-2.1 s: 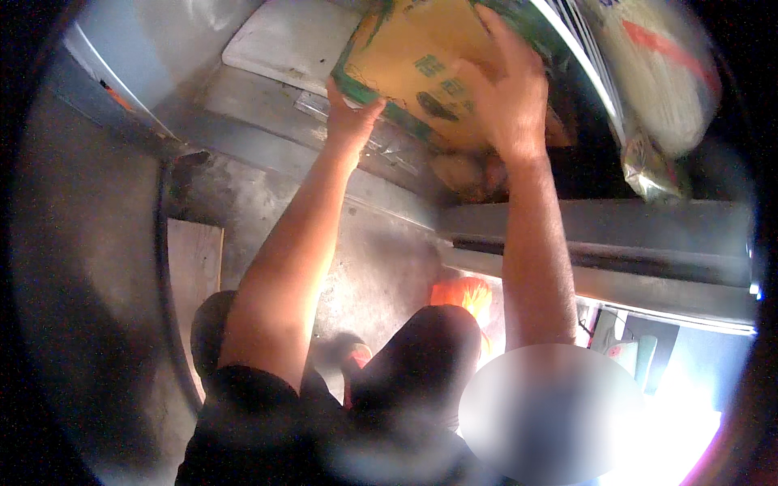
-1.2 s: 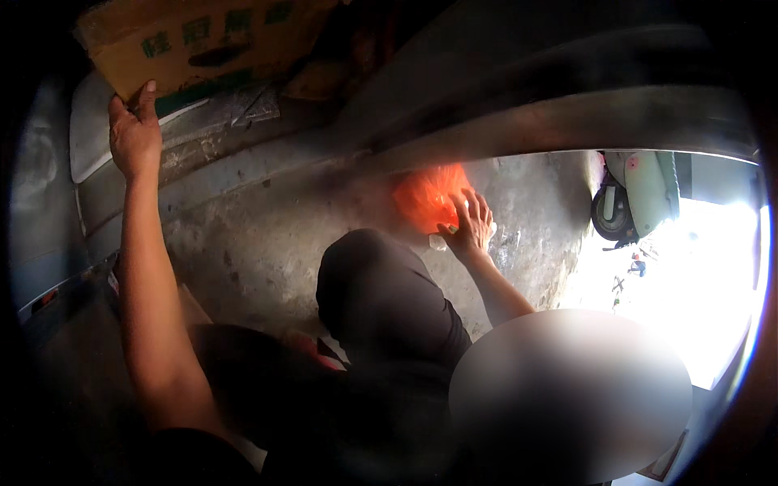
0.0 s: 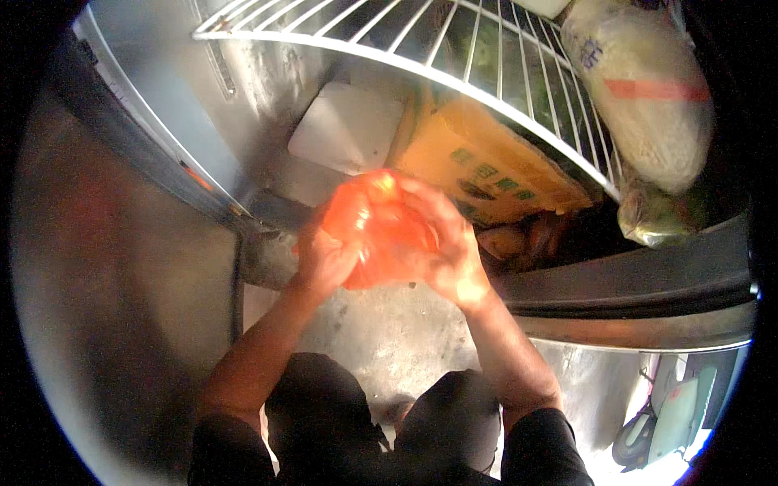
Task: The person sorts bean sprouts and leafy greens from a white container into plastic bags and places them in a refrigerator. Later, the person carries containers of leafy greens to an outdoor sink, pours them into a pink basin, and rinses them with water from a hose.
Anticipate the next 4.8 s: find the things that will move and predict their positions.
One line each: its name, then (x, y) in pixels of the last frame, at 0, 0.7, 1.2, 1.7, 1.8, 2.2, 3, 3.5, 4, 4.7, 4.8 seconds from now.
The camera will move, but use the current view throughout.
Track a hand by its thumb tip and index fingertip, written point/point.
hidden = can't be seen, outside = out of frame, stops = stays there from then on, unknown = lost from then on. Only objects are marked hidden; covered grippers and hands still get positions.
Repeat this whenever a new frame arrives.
orange plastic bag: (379, 231) (376, 124) (356, 132) (359, 127) (351, 132) stops
small clear bag of greens: hidden (513, 402) (451, 340) (426, 281) (425, 263) (375, 234) (395, 220) (394, 211) stops
left hand: (367, 225)/(356, 195) (374, 123)/(351, 102) (362, 156)/(337, 136) (376, 153)/(362, 147) (378, 200)/(353, 166) (376, 236)/(370, 206) (365, 215)/(369, 199) (368, 204)/(367, 196) (367, 206)/(366, 195) (435, 299)/(443, 267) (431, 319)/(439, 295)
right hand: (392, 250)/(399, 197) (512, 420)/(520, 417) (485, 368)/(482, 363) (474, 289)/(463, 268) (463, 266)/(457, 246) (374, 247)/(374, 206) (429, 237)/(421, 218) (402, 238)/(422, 213) (392, 230)/(422, 201) (402, 293)/(402, 269) (396, 320)/(392, 286)

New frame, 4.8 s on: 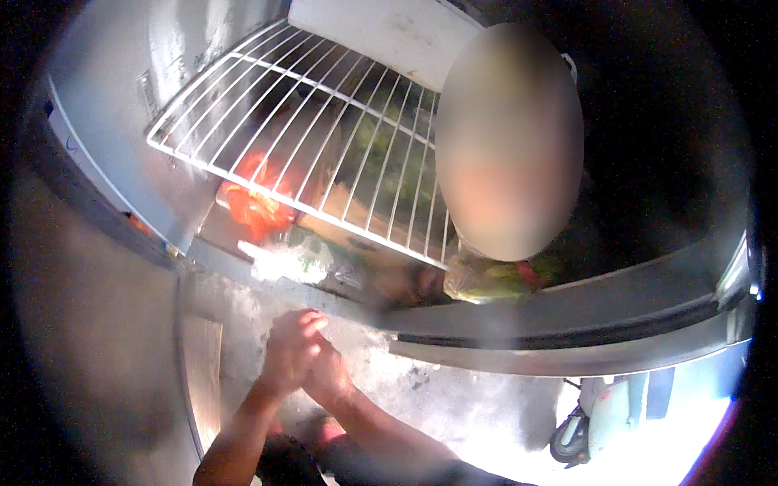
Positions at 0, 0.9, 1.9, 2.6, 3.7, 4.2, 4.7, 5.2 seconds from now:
large clear bag of bean sprouts with red stripe: hidden (501, 175) (372, 66) (275, 101) (275, 101) hidden hidden hidden
steel refrigerator door: (97, 322) (97, 322) (97, 322) (97, 322) (180, 468) (429, 337) (562, 450) (562, 450)
left hand: (317, 346)/(322, 329) outside (375, 474)/(371, 475) outside outside (565, 359)/(504, 328) (419, 465)/(411, 467) outside
right hand: (293, 345)/(291, 321) (522, 112)/(541, 103) outside (340, 408)/(336, 388) outside outside outside unknown

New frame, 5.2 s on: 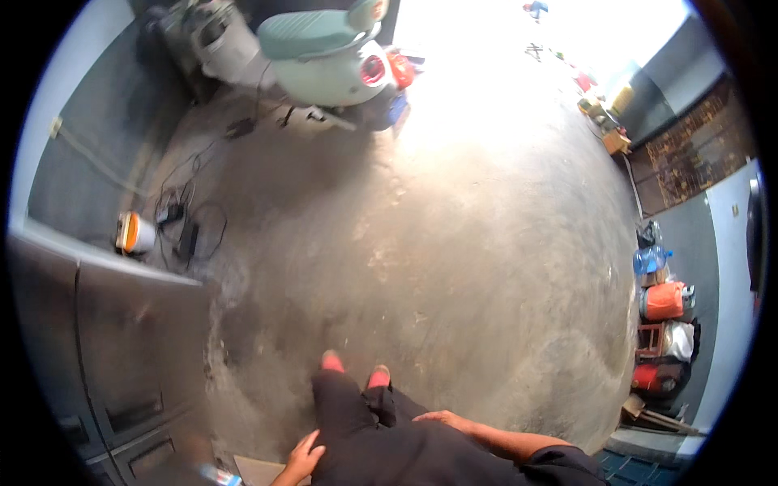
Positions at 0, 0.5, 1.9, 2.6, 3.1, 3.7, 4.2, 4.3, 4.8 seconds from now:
left hand: (324, 451)/(321, 440) (443, 155)/(446, 165) outside outside (545, 29)/(542, 32) (568, 29)/(566, 30) (570, 43)/(570, 44) stops
right hand: (423, 427)/(414, 422) (512, 310)/(511, 313) outside outside (573, 36)/(573, 38) (580, 45)/(579, 46) (592, 80)/(593, 84) (595, 84)/(595, 86) (593, 75)/(594, 78)

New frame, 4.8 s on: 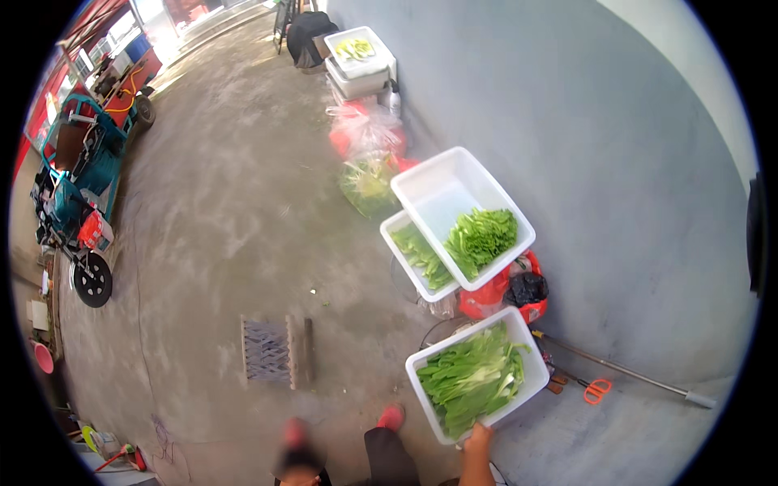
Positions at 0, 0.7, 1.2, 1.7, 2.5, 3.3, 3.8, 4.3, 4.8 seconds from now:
white plastic tub: (477, 375) (190, 408) (128, 376) (123, 372) (188, 250) (345, 199) (399, 215) (396, 218) (412, 202)
white plastic tub: (462, 216) (462, 216) (462, 216) (462, 216) (462, 216) (545, 246) (584, 320) (559, 390) (555, 360)
white plastic tub: (418, 258) (418, 258) (418, 258) (418, 258) (418, 258) (418, 258) (418, 258) (418, 258) (513, 259)
bunch of leafy greens with pale stems: (472, 379) (175, 413) (118, 379) (112, 374) (187, 252) (346, 200) (401, 215) (395, 218) (413, 203)
left hand: (315, 479)/(320, 481) (176, 431)/(182, 414) (144, 415)/(147, 411) (142, 416)/(144, 411) (169, 299)/(181, 290) (294, 230)/(306, 222) (360, 221)/(362, 224) (363, 213)/(362, 223) (358, 239)/(357, 241)
right hand: (471, 422)/(481, 412) (265, 450)/(266, 442) (162, 381)/(163, 378) (170, 369)/(178, 362) (253, 392)/(261, 382) (521, 268)/(510, 277) (543, 352)/(542, 353) (525, 370)/(520, 366) (508, 323)/(515, 327)

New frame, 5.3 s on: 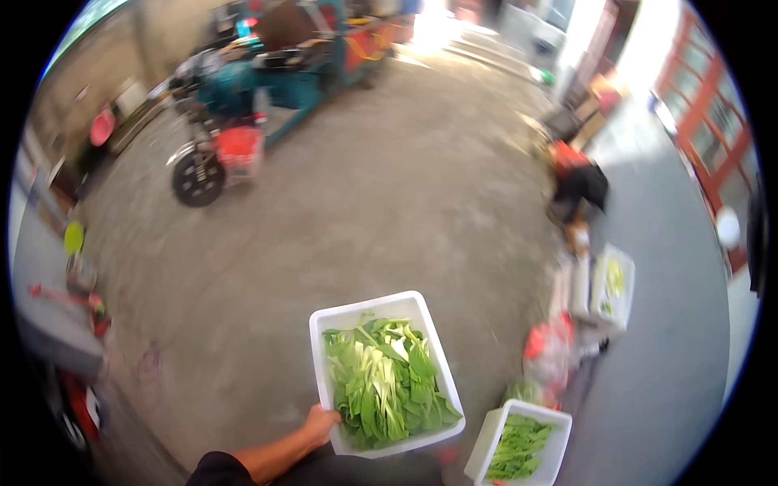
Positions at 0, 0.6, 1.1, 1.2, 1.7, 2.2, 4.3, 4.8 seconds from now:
white plastic tub: (385, 374) (267, 368) (211, 357) (202, 348) (166, 312) (129, 241) (124, 178) (130, 152)
white plastic tub: (523, 447) (471, 272) (315, 205) (294, 200) (220, 173) (181, 151) (240, 104) (228, 96)
bunch of leafy greens with pale stems: (385, 383) (272, 370) (214, 356) (205, 346) (168, 311) (131, 240) (127, 177) (132, 152)
left hand: (340, 418)/(342, 407) (295, 426)/(283, 415) (238, 382)/(233, 381) (225, 368)/(222, 368) (180, 313)/(182, 322) (140, 245)/(141, 248) (133, 177)/(134, 182) (134, 150)/(135, 156)
right hand: (498, 468)/(492, 467) (490, 319)/(488, 313) (343, 229)/(344, 227) (319, 219)/(322, 216) (231, 179)/(236, 178) (177, 169)/(179, 172) (237, 104)/(242, 107) (222, 97)/(229, 99)

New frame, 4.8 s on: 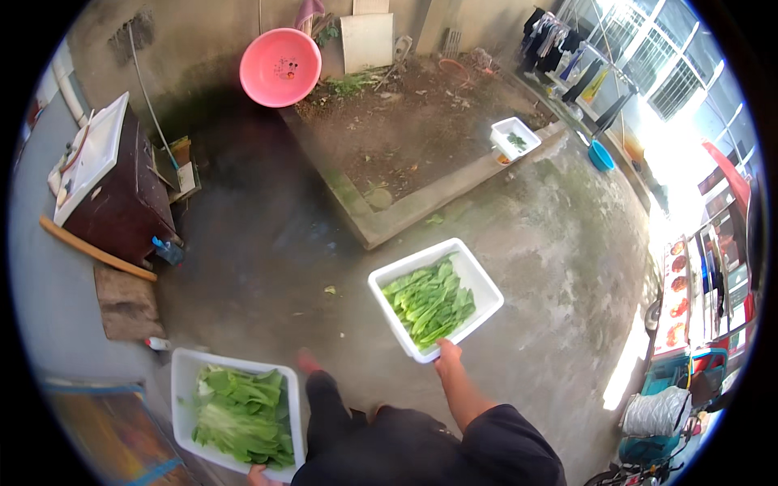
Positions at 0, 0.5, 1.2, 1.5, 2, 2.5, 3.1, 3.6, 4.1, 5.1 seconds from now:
white plastic tub: (237, 413) (218, 265) (256, 198) (252, 171) (220, 142) (235, 151) (216, 135) (188, 163) (217, 167) (236, 148)
white plastic tub: (435, 299) (397, 240) (395, 237) (380, 206) stops
pink basin: (280, 68) (280, 68) (280, 68) (280, 68) (280, 68) (291, 61) (264, 70) (232, 136) (238, 154) (233, 124)
bunch of leafy greens with pale stems: (242, 416) (218, 270) (253, 201) (252, 174) (221, 144) (235, 152) (218, 135) (189, 164) (218, 168) (239, 133)
left hand: (261, 451)/(256, 438) (213, 312)/(217, 304) (237, 208)/(241, 211) (227, 187)/(229, 187) (206, 153)/(204, 158) (224, 152)/(225, 160) (208, 137)/(208, 144) (174, 171)/(174, 176) (200, 176)/(201, 178) (221, 132)/(219, 135)
right hand: (436, 338)/(441, 335) (387, 266)/(393, 269) (379, 257)/(389, 265) (362, 200)/(367, 203) (318, 87)/(322, 84) (315, 41)/(318, 30) (287, 53)/(290, 52) (257, 133)/(264, 131) (278, 166)/(281, 177) (263, 149)/(265, 155)

